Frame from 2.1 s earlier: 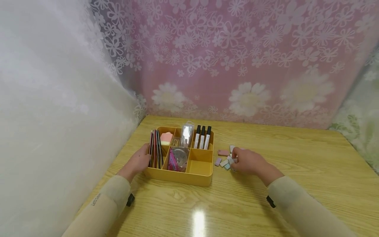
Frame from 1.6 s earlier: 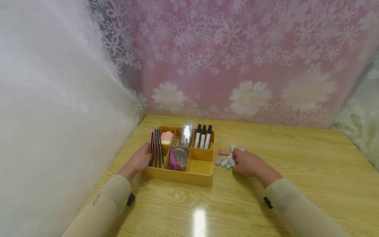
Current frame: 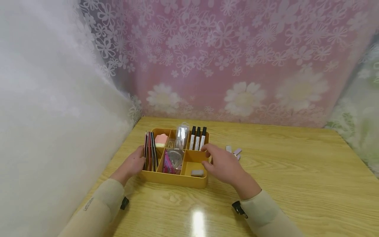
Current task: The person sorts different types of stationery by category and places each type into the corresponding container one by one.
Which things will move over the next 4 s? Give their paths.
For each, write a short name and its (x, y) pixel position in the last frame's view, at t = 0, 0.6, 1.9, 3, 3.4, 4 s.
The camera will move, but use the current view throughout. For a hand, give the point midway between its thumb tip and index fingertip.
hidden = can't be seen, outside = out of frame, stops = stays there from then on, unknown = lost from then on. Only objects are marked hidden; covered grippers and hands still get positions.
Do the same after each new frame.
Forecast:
light blue eraser: (223, 167) (223, 167) (225, 168) (220, 158) (210, 157) hidden
right hand: (206, 157) (218, 150) (228, 170) (222, 160) (210, 157) (202, 163)

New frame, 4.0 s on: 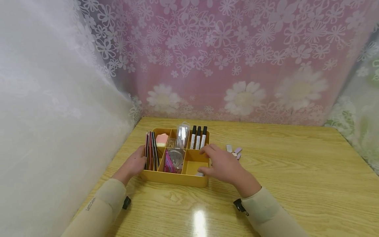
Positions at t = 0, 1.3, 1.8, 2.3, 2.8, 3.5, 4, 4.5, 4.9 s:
pale lavender eraser: hidden (225, 158) (227, 159) (229, 164) (227, 160) (212, 157) (203, 166) (204, 173) (204, 173)
right hand: (203, 162) (230, 153) (230, 160) (232, 163) (230, 160) (216, 157) (210, 159) (217, 156) (224, 153)

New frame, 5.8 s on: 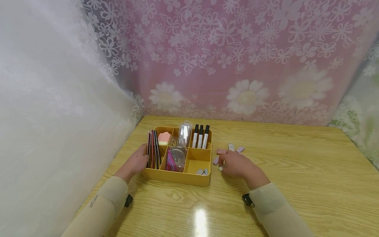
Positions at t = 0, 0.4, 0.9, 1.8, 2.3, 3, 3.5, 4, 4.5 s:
cream eraser: (221, 167) (223, 169) (223, 169) (219, 158) (209, 161) (201, 166) stops
right hand: (227, 168) (228, 169) (229, 169) (219, 160) (213, 162) (211, 160) (217, 157) (220, 159) (219, 165)

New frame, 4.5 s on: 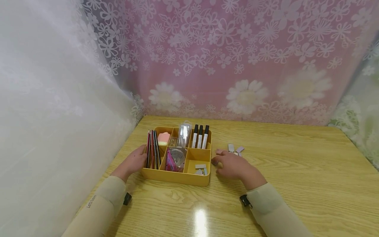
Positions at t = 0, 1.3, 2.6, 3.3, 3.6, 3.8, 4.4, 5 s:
mauve eraser: (216, 163) (217, 159) (193, 169) stops
white eraser: hidden hidden hidden (232, 154) (232, 154) (232, 155) (233, 160) (234, 164)
right hand: (219, 165) (221, 160) (221, 151) (236, 152) (236, 155) (236, 156) (238, 160) (238, 163)

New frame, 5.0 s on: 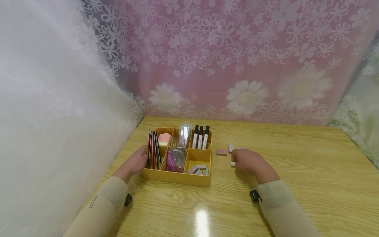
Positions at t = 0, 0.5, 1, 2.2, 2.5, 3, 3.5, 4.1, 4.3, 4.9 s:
white eraser: (234, 164) (230, 157) (218, 156) (193, 172) stops
lilac eraser: hidden hidden hidden (244, 158) (244, 158) (245, 157) (245, 156) (243, 158) (240, 157) (211, 150)
right hand: (238, 163) (235, 158) (224, 157) (211, 159) (222, 154) (244, 155) (246, 157) (246, 160) (242, 158) (213, 153)

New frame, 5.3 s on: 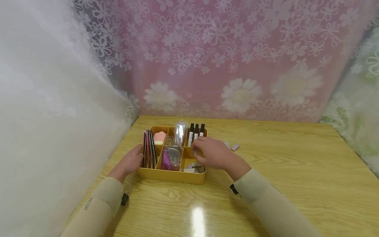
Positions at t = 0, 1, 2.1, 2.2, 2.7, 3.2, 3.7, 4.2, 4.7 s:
lilac eraser: (196, 152) (197, 163) (197, 163) (197, 163) (197, 163) (197, 163) (197, 163) hidden hidden
pink eraser: hidden hidden (216, 150) (215, 151) (215, 152) (214, 144) (205, 144) (191, 149) (197, 161)
right hand: (199, 154) (208, 147) (218, 152) (218, 152) (219, 152) (222, 146) (213, 146) (199, 152) (204, 151)

